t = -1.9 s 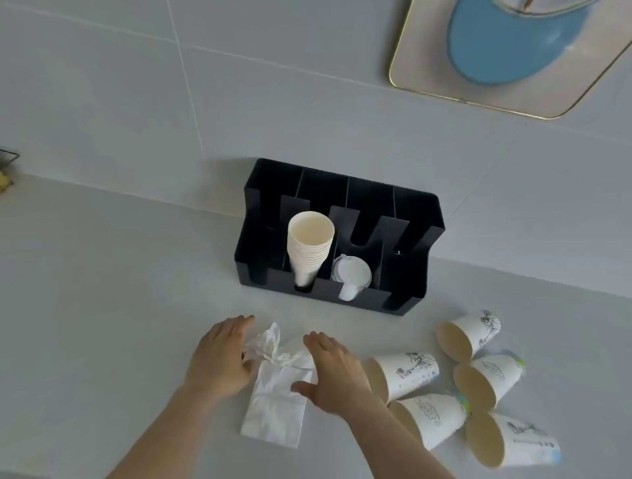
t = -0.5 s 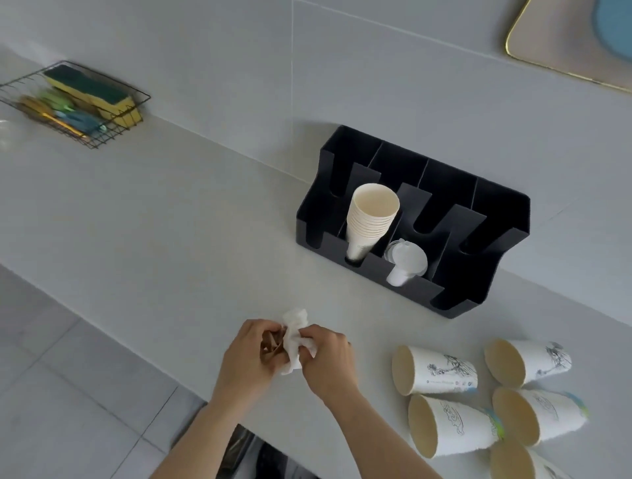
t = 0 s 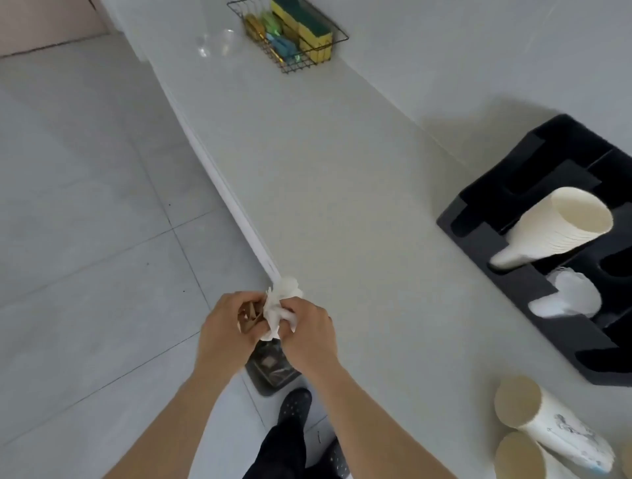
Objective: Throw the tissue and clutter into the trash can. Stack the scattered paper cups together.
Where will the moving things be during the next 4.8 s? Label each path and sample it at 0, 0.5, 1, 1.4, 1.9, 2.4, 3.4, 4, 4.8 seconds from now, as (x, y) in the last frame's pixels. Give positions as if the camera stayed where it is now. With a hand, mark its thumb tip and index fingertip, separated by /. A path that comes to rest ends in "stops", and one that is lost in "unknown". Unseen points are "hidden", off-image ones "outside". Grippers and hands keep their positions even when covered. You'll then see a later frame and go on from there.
white tissue: (279, 306) (260, 353) (278, 359) (276, 352) (276, 352) (276, 352) hidden hidden hidden
brown scraps of clutter: (250, 314) (245, 363) (267, 360) (258, 350) (258, 350) (258, 350) hidden hidden hidden
printed paper cup: (553, 423) (553, 423) (553, 423) (553, 423) (553, 423) (553, 423) (553, 423) (552, 398) (541, 365)
printed paper cup: (530, 461) (530, 461) (530, 461) (530, 461) (530, 461) (530, 461) (530, 461) (546, 478) outside
left hand: (271, 324)/(264, 300) (246, 356)/(239, 342) (264, 361)/(260, 348) (255, 357)/(250, 342) (222, 331)/(216, 310) (259, 248)/(255, 216) (579, 446)/(594, 384) (540, 411)/(562, 375) (558, 406)/(591, 331)
right hand: (287, 321)/(276, 314) (257, 354)/(252, 350) (271, 357)/(271, 349) (271, 358)/(275, 341) (240, 337)/(248, 318) (282, 261)/(293, 240) outside outside/(546, 459) outside

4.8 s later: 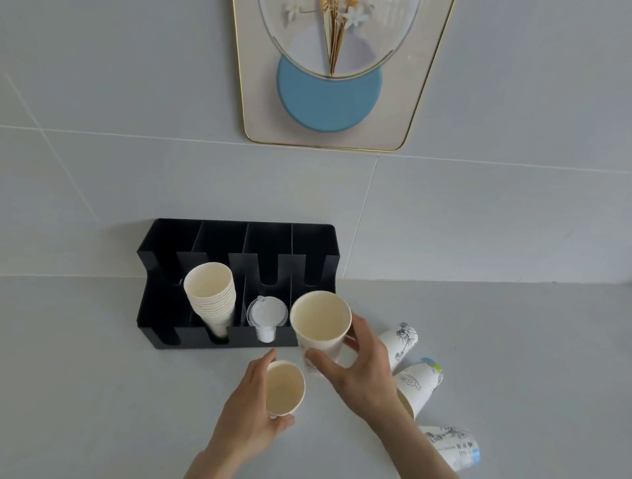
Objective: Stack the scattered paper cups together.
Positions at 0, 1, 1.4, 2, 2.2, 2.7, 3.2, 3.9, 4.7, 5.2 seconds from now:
printed paper cup: (281, 389) (286, 398) (312, 397) (320, 398) (321, 399) (324, 400) (320, 417) (320, 415) (338, 423) (336, 430)
printed paper cup: (321, 328) (287, 391) (319, 391) (328, 393) (329, 395) (331, 395) hidden hidden hidden hidden
printed paper cup: (417, 386) (417, 386) (409, 394) (392, 379) (386, 398) (379, 352) (333, 375) (329, 397) (345, 406) hidden
printed paper cup: (449, 447) (449, 447) (449, 447) (449, 447) (449, 447) (449, 447) (449, 447) (449, 447) (424, 373) (369, 400)
left hand: (297, 416)/(273, 348) (302, 428)/(281, 364) (331, 429)/(310, 365) (341, 430)/(316, 366) (342, 432)/(319, 369) (345, 432)/(321, 368) (347, 434)/(321, 372) (344, 432)/(319, 367) (360, 444)/(336, 376) (367, 441)/(338, 377)
right hand: (308, 357)/(334, 315) (315, 388)/(324, 348) (434, 409)/(405, 372) (412, 416)/(407, 375) (396, 403)/(394, 357) (384, 382)/(391, 345) (332, 411)/(342, 358) (369, 420)/(377, 362) (403, 397)/(419, 348) (352, 430)/(368, 357)

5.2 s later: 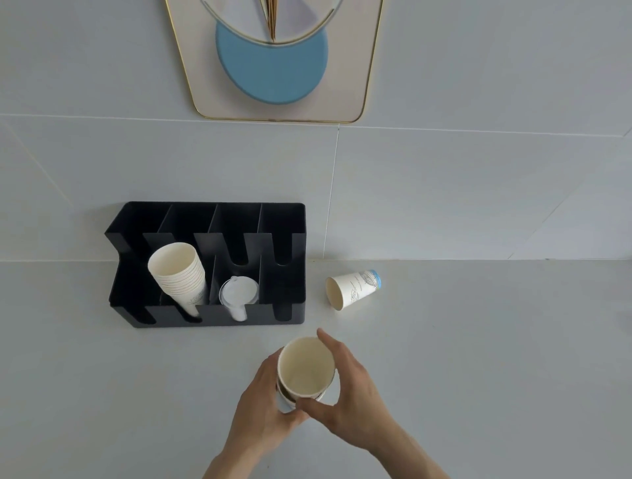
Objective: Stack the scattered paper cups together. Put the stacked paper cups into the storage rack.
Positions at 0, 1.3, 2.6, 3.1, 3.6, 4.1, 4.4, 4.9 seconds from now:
printed paper cup: (291, 401) hidden (289, 398) (298, 402) (301, 401) (271, 355) (202, 280) (125, 225)
printed paper cup: (306, 369) (300, 355) hidden hidden hidden hidden hidden hidden
printed paper cup: (354, 288) (347, 274) (302, 359) (301, 372) (301, 371) (272, 317) (207, 232) (133, 176)
left hand: (317, 411)/(293, 350) (315, 395)/(285, 339) (319, 405)/(290, 345) (277, 369)/(273, 363) (275, 372)/(279, 375) (245, 312)/(254, 322) (177, 222)/(187, 234) (104, 162)/(115, 177)
right hand: (294, 399)/(319, 330) (343, 296)/(334, 259) (288, 386)/(318, 324) (325, 365)/(325, 348) (328, 372)/(319, 365) (303, 312)/(292, 312) (243, 225)/(233, 230) (169, 170)/(166, 179)

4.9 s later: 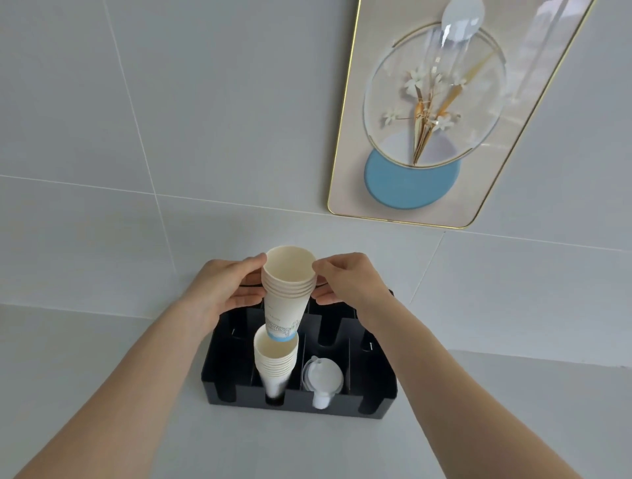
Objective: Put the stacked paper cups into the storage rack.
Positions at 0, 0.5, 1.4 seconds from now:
printed paper cup: (284, 318) (274, 343) hidden
printed paper cup: (289, 270) (276, 310) (277, 328)
left hand: (268, 256)/(269, 268) (258, 303)/(260, 310) (257, 323)/(257, 325)
right hand: (319, 266)/(311, 272) (304, 310)/(296, 310) (299, 328)/(296, 325)

